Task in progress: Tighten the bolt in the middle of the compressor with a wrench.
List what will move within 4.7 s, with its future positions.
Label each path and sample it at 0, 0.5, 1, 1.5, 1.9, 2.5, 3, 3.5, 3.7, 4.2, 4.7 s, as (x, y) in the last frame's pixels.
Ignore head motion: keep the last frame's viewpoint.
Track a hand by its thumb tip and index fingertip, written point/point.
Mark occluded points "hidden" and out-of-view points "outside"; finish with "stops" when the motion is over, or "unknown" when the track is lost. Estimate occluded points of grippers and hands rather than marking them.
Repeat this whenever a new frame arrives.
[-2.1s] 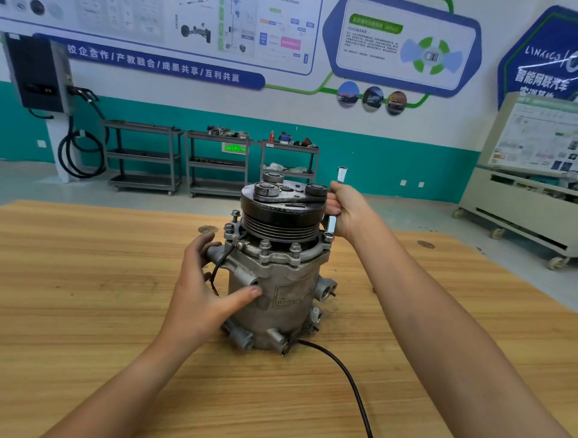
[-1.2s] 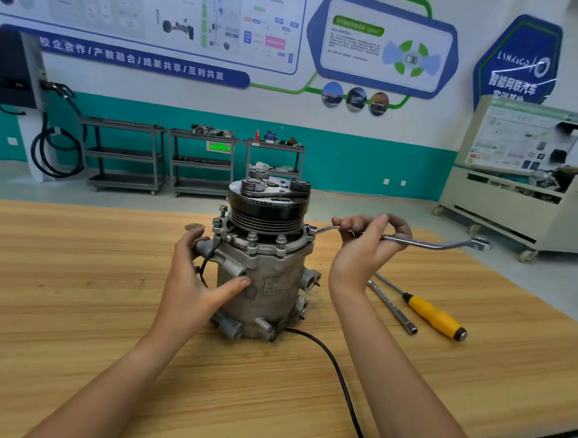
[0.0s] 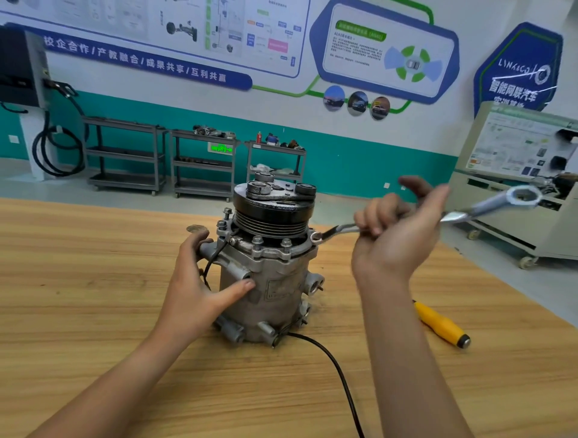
silver offset ring wrench: (424, 218) (350, 204) (335, 205) (338, 209) (356, 224) (394, 210) (344, 196) (329, 207) (360, 215) (402, 251) (321, 283)
right hand: (435, 185)/(396, 184) (346, 182)/(348, 186) (321, 187)/(338, 191) (326, 194)/(342, 196) (352, 210)/(366, 216) (433, 183)/(392, 188) (370, 169)/(347, 180) (321, 188)/(332, 191) (356, 205)/(366, 205) (403, 226)/(408, 214) (304, 239)/(309, 212)

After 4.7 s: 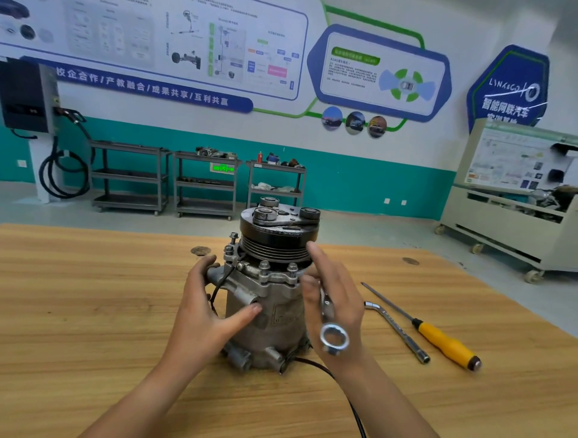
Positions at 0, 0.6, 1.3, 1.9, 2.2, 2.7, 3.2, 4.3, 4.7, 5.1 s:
silver offset ring wrench: (329, 310) (426, 237) (338, 223) (386, 246) (404, 276) (400, 234) (344, 237) (335, 228) (393, 249) (373, 291)
right hand: (311, 266)/(315, 239) (429, 208)/(422, 202) (337, 199)/(338, 205) (388, 232)/(390, 235) (408, 243)/(397, 259) (452, 198)/(391, 209) (353, 214)/(349, 220) (327, 214)/(331, 211) (399, 232)/(403, 231) (364, 257)/(386, 233)

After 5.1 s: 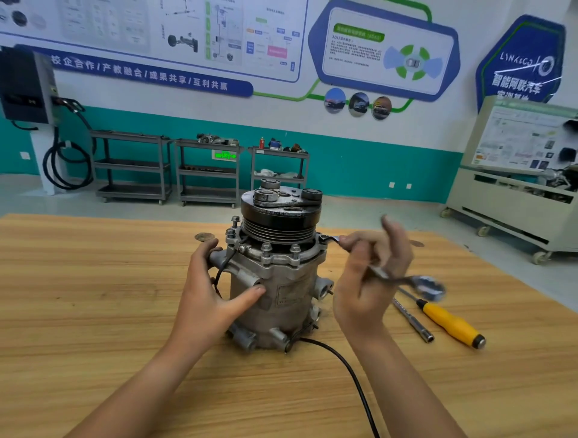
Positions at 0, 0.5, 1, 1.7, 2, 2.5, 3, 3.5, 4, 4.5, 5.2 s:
silver offset ring wrench: (377, 269) (381, 234) (362, 208) (332, 208) (331, 211) (378, 222) (394, 280) (329, 254) (356, 204) (326, 211) (385, 229)
right hand: (367, 235)/(390, 210) (379, 199)/(362, 201) (368, 185)/(368, 191) (321, 184)/(328, 189) (321, 186)/(329, 191) (382, 207)/(388, 210) (387, 231)/(355, 237) (328, 196)/(280, 232) (380, 174)/(357, 184) (323, 175)/(312, 182) (387, 209)/(389, 211)

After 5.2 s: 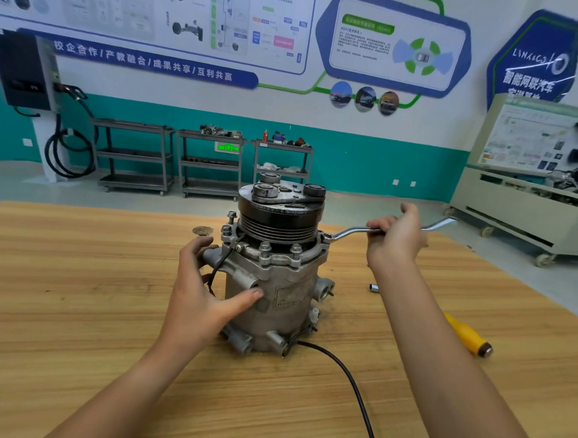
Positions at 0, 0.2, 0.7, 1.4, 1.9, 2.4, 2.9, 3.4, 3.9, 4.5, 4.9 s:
silver offset ring wrench: (390, 229) (415, 241) (301, 279) (366, 205) (367, 219) (414, 273) (347, 301) (459, 185) (364, 206) (325, 197) (331, 207)
right hand: (394, 208)/(396, 210) (424, 211)/(432, 217) (289, 247)/(298, 210) (378, 181)/(376, 186) (370, 207)/(379, 207) (432, 246)/(420, 243) (339, 237)/(301, 242) (493, 126)/(423, 149) (367, 180)/(373, 187) (307, 165)/(318, 172) (315, 181)/(333, 188)

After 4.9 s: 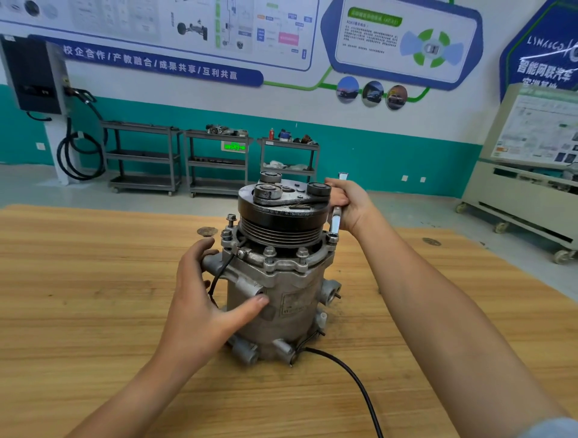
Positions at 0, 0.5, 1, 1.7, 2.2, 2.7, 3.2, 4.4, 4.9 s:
silver offset ring wrench: (338, 207) (332, 205) (387, 227) (424, 293) (388, 292) (363, 199) (329, 203) (434, 268) (377, 290)
right hand: (321, 179)/(339, 186) (312, 175)/(327, 182) (393, 207)/(399, 214) (420, 238)/(395, 249) (356, 218)/(329, 249) (379, 163)/(357, 177) (305, 184)/(312, 187) (416, 238)/(427, 235) (363, 249)/(356, 238)

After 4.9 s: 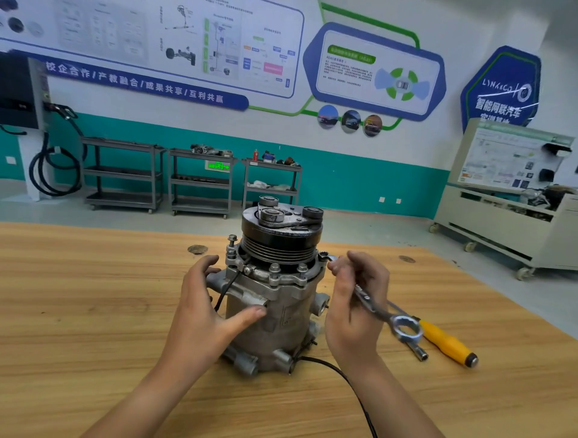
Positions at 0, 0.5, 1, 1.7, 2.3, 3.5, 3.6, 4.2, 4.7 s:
silver offset ring wrench: (363, 295) (303, 319) (387, 225) (340, 222) (337, 225) (346, 231) (361, 237) (412, 282) (313, 354)
left hand: (265, 315)/(220, 254) (264, 316)/(220, 252) (264, 315)/(220, 252) (265, 315)/(220, 253) (266, 316)/(221, 253) (254, 325)/(225, 248) (260, 326)/(225, 251) (263, 328)/(225, 253) (264, 331)/(225, 252)
right hand: (351, 261)/(345, 252) (291, 270)/(285, 253) (386, 204)/(385, 202) (331, 204)/(332, 202) (325, 208)/(326, 207) (338, 216)/(342, 214) (358, 226)/(359, 217) (403, 258)/(411, 238) (310, 293)/(298, 267)

